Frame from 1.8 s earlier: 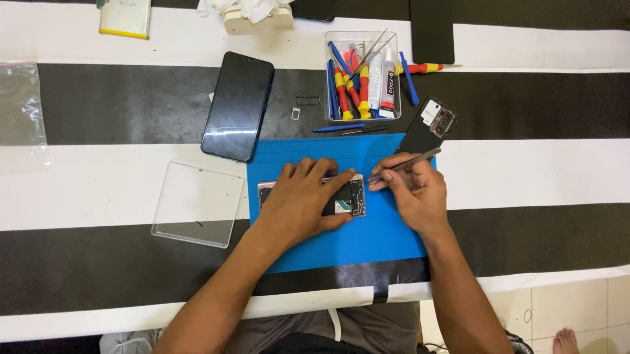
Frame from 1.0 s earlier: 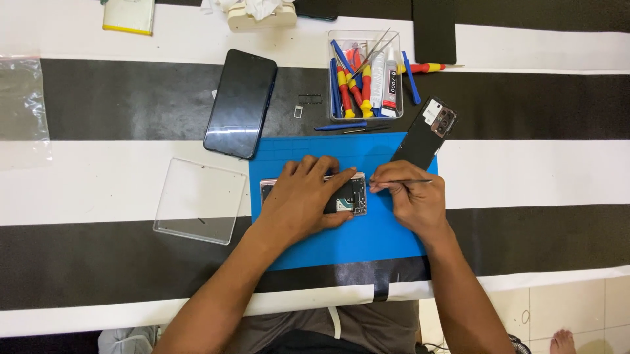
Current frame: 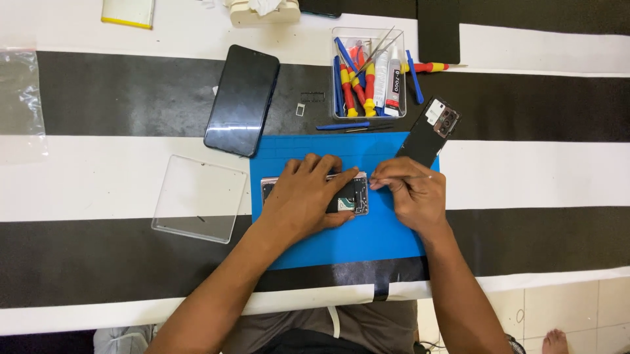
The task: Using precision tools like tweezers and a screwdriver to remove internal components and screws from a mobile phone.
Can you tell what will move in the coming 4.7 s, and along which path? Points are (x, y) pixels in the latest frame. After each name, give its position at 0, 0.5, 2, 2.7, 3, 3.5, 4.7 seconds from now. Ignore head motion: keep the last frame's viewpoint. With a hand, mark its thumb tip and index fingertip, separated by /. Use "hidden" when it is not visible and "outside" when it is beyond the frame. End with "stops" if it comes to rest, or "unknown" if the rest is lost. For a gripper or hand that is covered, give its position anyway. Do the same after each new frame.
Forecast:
metal tweezers: (402, 177) (396, 169) (387, 153) (388, 162) (388, 163) (388, 161) (393, 163)
right hand: (381, 166)/(375, 180) (377, 162)/(378, 183) (369, 161)/(373, 179) (368, 164)/(371, 185) (370, 165)/(374, 189) (368, 169)/(374, 189) (373, 165)/(374, 184)

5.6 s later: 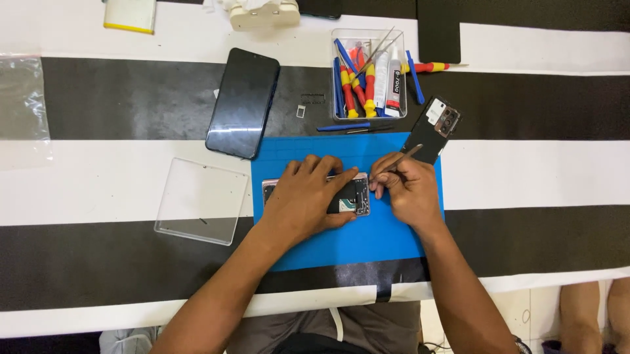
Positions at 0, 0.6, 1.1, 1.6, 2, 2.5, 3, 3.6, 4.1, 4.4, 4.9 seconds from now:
metal tweezers: (397, 161) (398, 163) (394, 161) (397, 159) (403, 174) (405, 170) (412, 168) (407, 176) (405, 167) stops
right hand: (377, 164)/(376, 182) (376, 167)/(376, 184) (372, 169)/(373, 187) (378, 164)/(376, 177) (378, 180)/(385, 185) (381, 180)/(379, 181) (388, 180)/(383, 176) (380, 185)/(377, 182) (381, 182)/(377, 180) stops

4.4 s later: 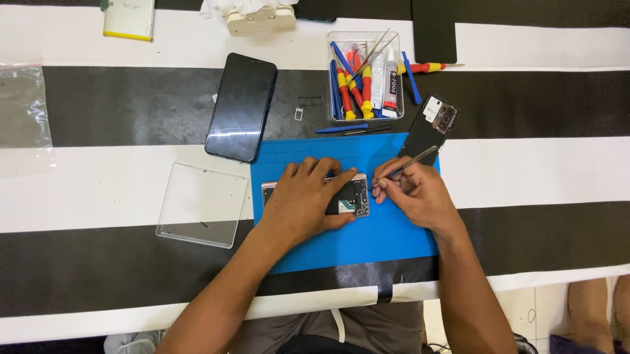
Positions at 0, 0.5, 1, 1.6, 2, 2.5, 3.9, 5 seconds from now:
metal tweezers: (404, 166) (406, 165) (407, 167) (402, 187) (403, 187) (403, 180) (404, 174) (404, 195)
left hand: (349, 217)/(353, 173) (348, 217)/(353, 173) (348, 218)/(352, 174) (347, 218)/(353, 174) (348, 218)/(353, 174) (349, 217)/(353, 173) (349, 218)/(353, 174) (358, 198)/(358, 196)
right hand: (382, 182)/(378, 179) (382, 179)/(380, 174) (384, 181)/(380, 176) (375, 185)/(377, 187) (378, 182)/(376, 182) (374, 180)/(377, 187) (376, 178)/(376, 185) (372, 196)/(371, 192)

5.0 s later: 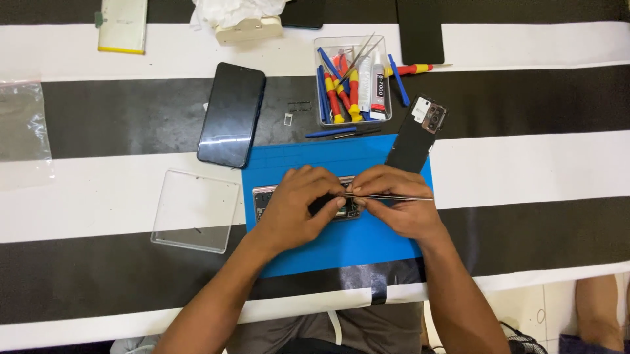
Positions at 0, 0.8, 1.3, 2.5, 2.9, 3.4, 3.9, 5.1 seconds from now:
opened phone with exposed internals: (307, 203) (307, 203) (307, 203) (309, 199) (301, 205) (315, 231) stops
metal tweezers: (389, 197) (408, 185) (390, 189) (425, 164) (420, 163) (384, 168) (379, 167) (364, 167)
red and yellow screwdriver: (412, 69) (412, 69) (412, 69) (412, 69) (412, 69) (412, 69) (412, 69) (469, 88)
left hand: (345, 201)/(346, 198) (310, 167)/(310, 171) (298, 160)/(294, 156) (328, 216)/(307, 174) (329, 208)/(284, 180) (429, 261)/(392, 201) outside (296, 172)/(305, 164)
right hand: (358, 198)/(356, 194) (375, 185)/(375, 175) (364, 179)/(361, 175) (401, 159)/(404, 152) (389, 159)/(393, 154) (364, 180)/(378, 184) (370, 177)/(385, 193) (461, 94)/(491, 48)

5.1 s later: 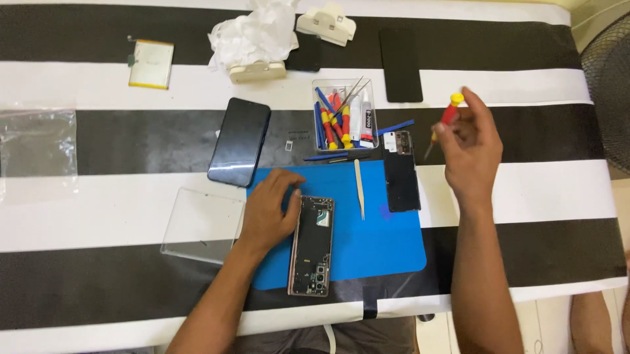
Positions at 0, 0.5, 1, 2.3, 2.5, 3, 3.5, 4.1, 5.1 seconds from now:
red and yellow screwdriver: (444, 122) (359, 170) (372, 171) (362, 184) (354, 191) (351, 191) (353, 190) (356, 185) (352, 190)
left hand: (297, 190)/(305, 184) (307, 202)/(313, 189) (311, 200)/(307, 198) (318, 228)/(320, 194) (318, 227)/(320, 194) (319, 228)/(320, 197) (318, 226)/(320, 196) (317, 214)/(319, 198) (317, 213)/(318, 196)
right hand: (437, 127)/(459, 91) (353, 180)/(370, 151) (364, 183)/(395, 146) (353, 197)/(383, 160) (345, 203)/(372, 168) (342, 203)/(366, 168) (345, 200)/(370, 162) (347, 191)/(382, 162) (341, 193)/(359, 176)

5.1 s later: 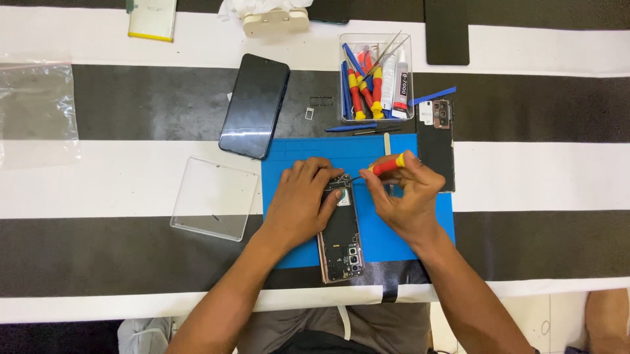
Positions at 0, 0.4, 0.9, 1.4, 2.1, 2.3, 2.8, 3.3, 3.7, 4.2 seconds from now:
red and yellow screwdriver: (382, 167) (370, 173) (368, 162) (360, 167) (362, 171) (366, 165) (364, 169) stops
left hand: (339, 191)/(340, 172) (338, 190)/(345, 166) (354, 173)/(370, 169) (355, 169)/(358, 170) (365, 181)/(360, 166) (361, 175)/(369, 159) (366, 186)/(363, 165) (358, 173)/(363, 166) (364, 180)/(369, 143) (361, 178)/(368, 122)
right hand: (367, 170)/(390, 151) (358, 173)/(374, 154) (358, 168)/(369, 159) (360, 162)/(355, 160) (353, 177)/(364, 161) (360, 166)/(368, 153) (358, 168)/(363, 158) stops

